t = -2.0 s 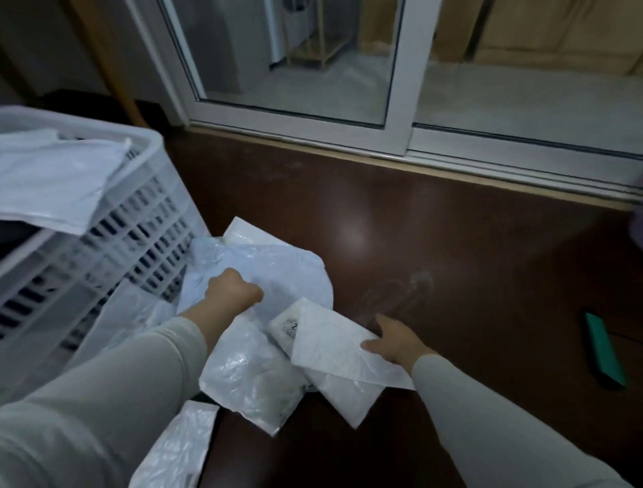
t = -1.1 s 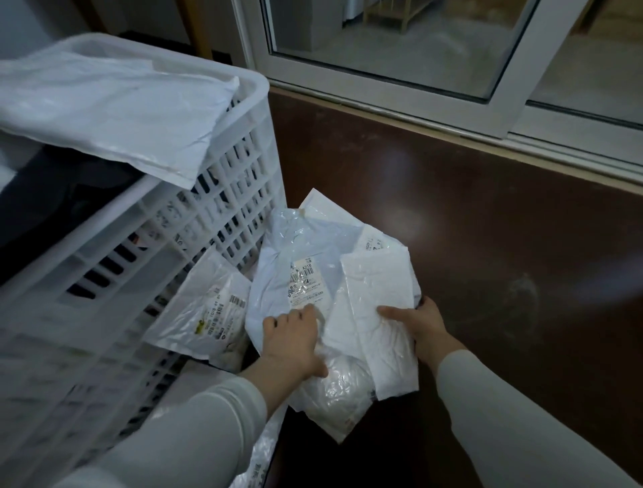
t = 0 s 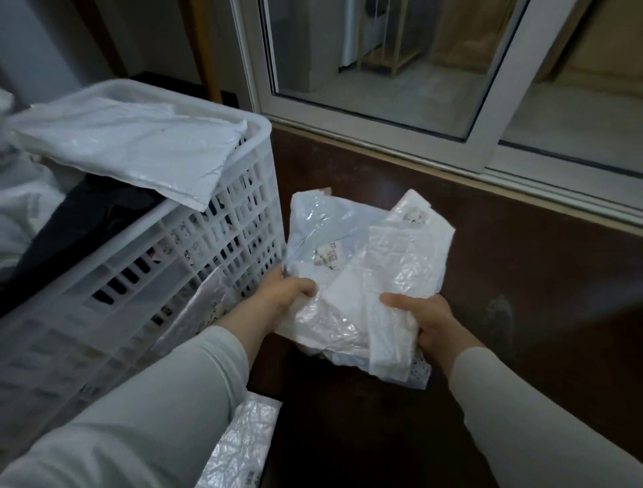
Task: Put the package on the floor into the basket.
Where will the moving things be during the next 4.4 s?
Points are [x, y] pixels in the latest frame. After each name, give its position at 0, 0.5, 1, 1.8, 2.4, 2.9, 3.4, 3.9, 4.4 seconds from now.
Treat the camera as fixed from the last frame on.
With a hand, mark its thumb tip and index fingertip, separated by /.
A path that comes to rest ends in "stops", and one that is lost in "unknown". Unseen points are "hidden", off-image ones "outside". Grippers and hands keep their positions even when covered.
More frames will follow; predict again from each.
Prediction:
pair of white padded envelopes: [394, 287] [410, 64] [12, 136] [36, 133] [54, 131] stops
pale blue plastic mailer: [337, 247] [302, 0] [9, 227] [53, 216] [81, 209] stops
glossy white plastic package: [323, 320] [276, 136] outside outside outside outside outside hidden hidden
small white package with yellow sticker: [199, 312] [199, 312] [199, 312] [199, 312] [210, 292] [242, 314] [291, 222] [322, 325] [401, 283]
large white bubble mailer: [243, 443] [243, 443] [243, 443] [243, 443] [243, 443] [228, 456] [278, 354] [346, 425] [391, 404]
flat white mailer: [319, 233] [319, 233] [319, 233] [319, 233] [319, 233] [319, 233] [319, 233] [381, 284] [409, 218]
left hand: [319, 293]/[307, 274] [247, 25]/[230, 58] outside [157, 47]/outside [211, 338]/[227, 313] [211, 338]/[244, 296] [264, 225]/[243, 164] [300, 338]/[284, 327] [366, 304]/[357, 292]
right hand: [377, 302]/[383, 290] [372, 99]/[372, 92] outside/[154, 92] [163, 147]/[163, 131] [264, 363]/[271, 336] [268, 385]/[268, 381] [319, 312]/[338, 300] [381, 349]/[381, 340] [424, 306]/[426, 296]

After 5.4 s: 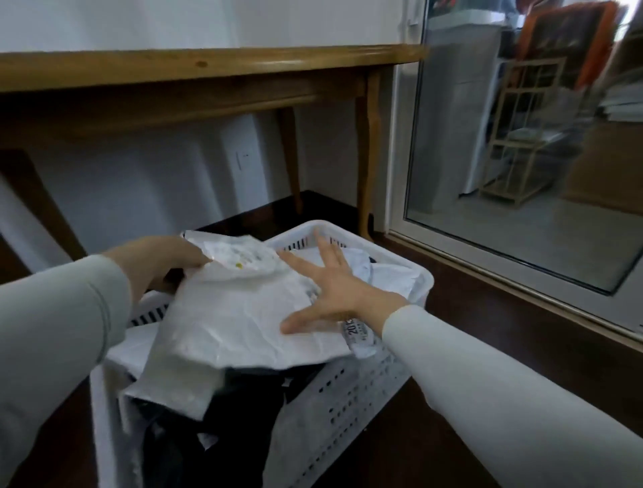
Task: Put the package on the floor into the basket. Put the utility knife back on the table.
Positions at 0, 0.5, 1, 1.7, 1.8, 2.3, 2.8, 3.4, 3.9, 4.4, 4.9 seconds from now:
small white package with yellow sticker: [231, 257] [248, 284] hidden hidden hidden hidden hidden hidden [248, 342] [248, 342] hidden
large white bubble mailer: [246, 317] [220, 358] [267, 328] [267, 328] [267, 328] [267, 328] [267, 328] [267, 328] [267, 328] hidden hidden
flat white mailer: [201, 239] [224, 259] hidden hidden hidden hidden hidden hidden [224, 255] stops
green utility knife: outside outside outside outside outside outside outside outside outside outside [195, 39]
left hand: [216, 270]/[199, 273] [237, 305]/[225, 292] [376, 260]/[361, 266] outside outside outside outside outside/[622, 116] outside outside outside/[114, 1]
right hand: [281, 328]/[277, 249] [254, 345]/[254, 300] [431, 289]/[424, 276] outside outside outside outside outside outside outside [205, 38]/[211, 40]

